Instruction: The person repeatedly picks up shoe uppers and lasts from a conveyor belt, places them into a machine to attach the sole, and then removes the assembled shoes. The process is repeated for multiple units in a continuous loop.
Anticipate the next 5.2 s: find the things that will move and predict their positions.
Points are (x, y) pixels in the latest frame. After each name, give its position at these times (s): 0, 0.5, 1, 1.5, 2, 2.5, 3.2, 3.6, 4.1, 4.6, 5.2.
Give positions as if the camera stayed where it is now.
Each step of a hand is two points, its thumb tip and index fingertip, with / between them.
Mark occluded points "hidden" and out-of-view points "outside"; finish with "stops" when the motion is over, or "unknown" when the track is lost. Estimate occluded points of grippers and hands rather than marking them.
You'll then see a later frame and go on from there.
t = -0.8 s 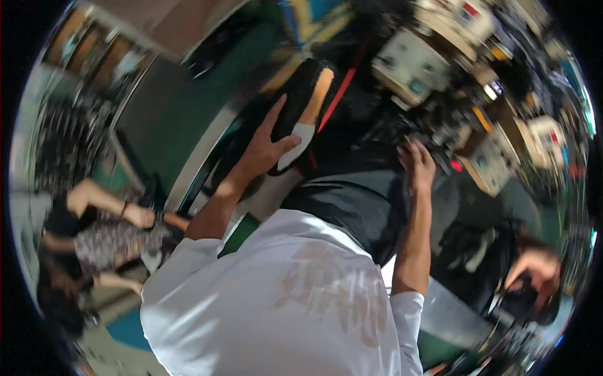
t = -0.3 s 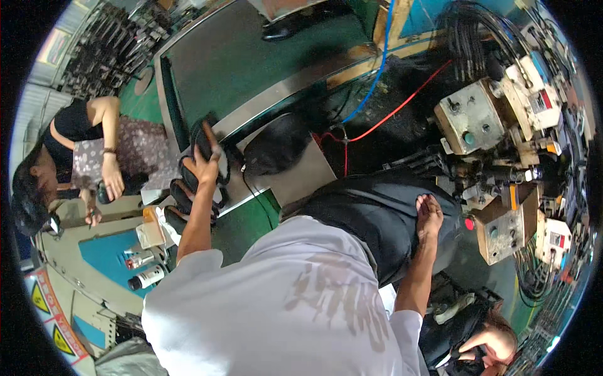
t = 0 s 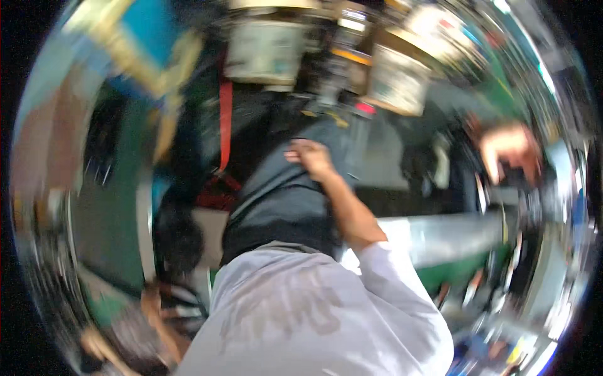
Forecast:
black shoe on last with orange and white insole: hidden (424, 316) (416, 305) (396, 285) (373, 192) (355, 194) (358, 183) (391, 108) (381, 11) (377, 9) (371, 14)
left hand: (158, 292)/(152, 287) (341, 150)/(353, 144) (288, 151)/(297, 144) (382, 205)/(393, 201) (369, 140)/(372, 138) (353, 155)/(356, 155) (351, 152)/(355, 157) (291, 51)/(291, 44) (241, 3)/outside (239, 4)/outside (240, 4)/(246, 1)
right hand: (298, 144)/(292, 141) (395, 247)/(403, 247) (405, 308)/(411, 321) (393, 293)/(385, 283) (371, 192)/(351, 185) (328, 204)/(358, 192) (318, 216)/(352, 192) (348, 177)/(363, 143) (363, 49)/(375, 26) (356, 46)/(367, 23) (336, 53)/(353, 26)

